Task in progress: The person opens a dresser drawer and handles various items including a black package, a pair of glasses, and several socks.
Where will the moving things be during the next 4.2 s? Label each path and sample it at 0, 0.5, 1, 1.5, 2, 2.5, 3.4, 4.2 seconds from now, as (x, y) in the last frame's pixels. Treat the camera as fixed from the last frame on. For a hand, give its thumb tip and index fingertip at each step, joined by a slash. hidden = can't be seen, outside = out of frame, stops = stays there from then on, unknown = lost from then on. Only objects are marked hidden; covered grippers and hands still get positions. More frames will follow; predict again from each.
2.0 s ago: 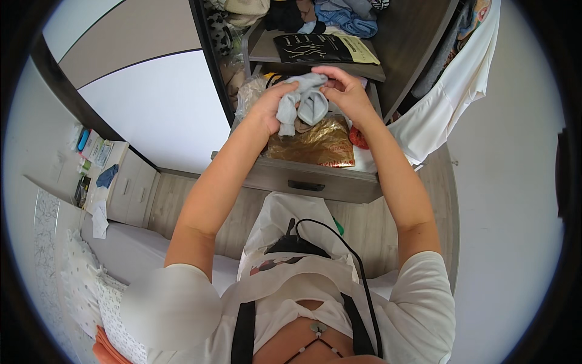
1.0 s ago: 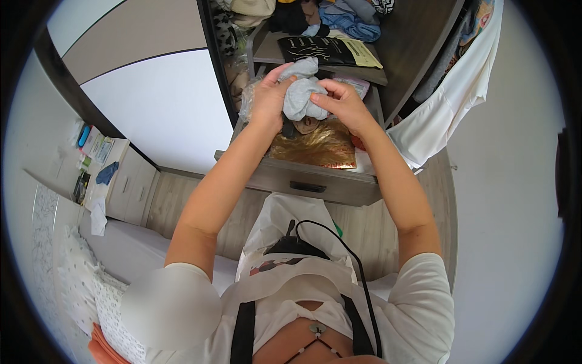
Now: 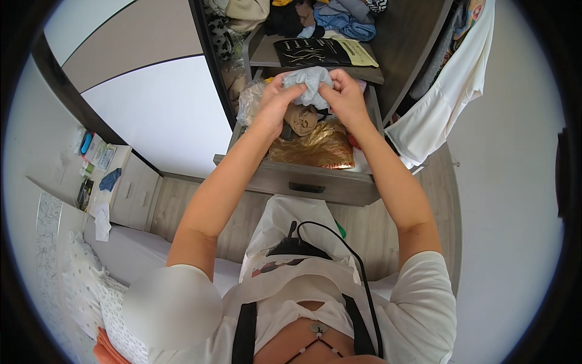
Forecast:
light grey socks: (308, 86) (298, 76) (305, 82) (304, 95) (312, 93) (321, 81) (315, 105) (302, 84)
left hand: (303, 81)/(302, 73) (281, 75)/(287, 71) (287, 84)/(282, 79) (302, 95)/(304, 83) (307, 90)/(303, 78) (304, 84)/(300, 82) (304, 89)/(304, 88) (283, 70)/(281, 68)
right hand: (320, 83)/(322, 83) (310, 91)/(313, 85) (336, 71)/(330, 73) (315, 94)/(308, 79) (316, 87)/(319, 82) (326, 78)/(324, 67) (316, 83)/(313, 85) (322, 79)/(318, 76)

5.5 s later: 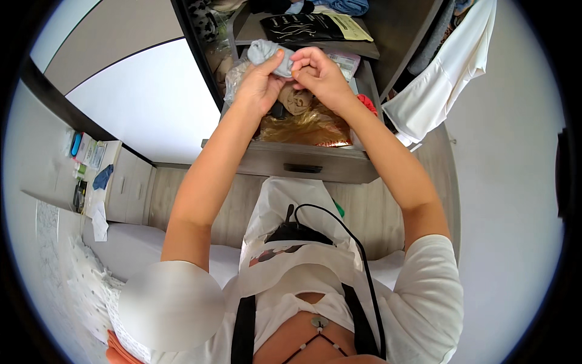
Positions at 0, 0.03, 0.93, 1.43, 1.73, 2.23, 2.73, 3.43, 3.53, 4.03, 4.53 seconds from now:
light grey socks: (271, 57) (264, 60) (272, 62) (273, 60) (268, 68) (199, 91) (197, 103) (199, 104) (198, 106) (226, 101) (271, 98)
beige patterned rolled socks: (296, 98) (296, 98) (295, 79) (290, 78) (293, 88) (221, 100) (215, 103) (211, 106) (211, 107) (246, 111) (311, 114)
red-orange rolled socks: (366, 105) (366, 105) (366, 105) (362, 108) (317, 56) (205, 65) (193, 81) (190, 83) (190, 83) (238, 78) (296, 77)
maroon rolled socks: hidden hidden hidden hidden hidden (248, 128) (248, 128) (272, 98) (276, 80) (317, 70) (369, 114)
left hand: (272, 50)/(273, 48) (270, 50)/(271, 48) (273, 48)/(285, 47) (278, 48)/(280, 46) (274, 56)/(288, 52) (207, 79)/(211, 69) (194, 93)/(202, 82) (197, 93)/(203, 82) (196, 92)/(203, 81) (225, 87)/(238, 79) (278, 87)/(282, 81)
right hand: (295, 74)/(296, 60) (294, 76)/(296, 61) (316, 74)/(306, 57) (364, 104)/(357, 92) (321, 58)/(321, 50) (314, 83)/(307, 72) (259, 121)/(250, 117) (288, 106)/(271, 84) (285, 93)/(277, 75) (324, 74)/(318, 55) (364, 113)/(369, 105)

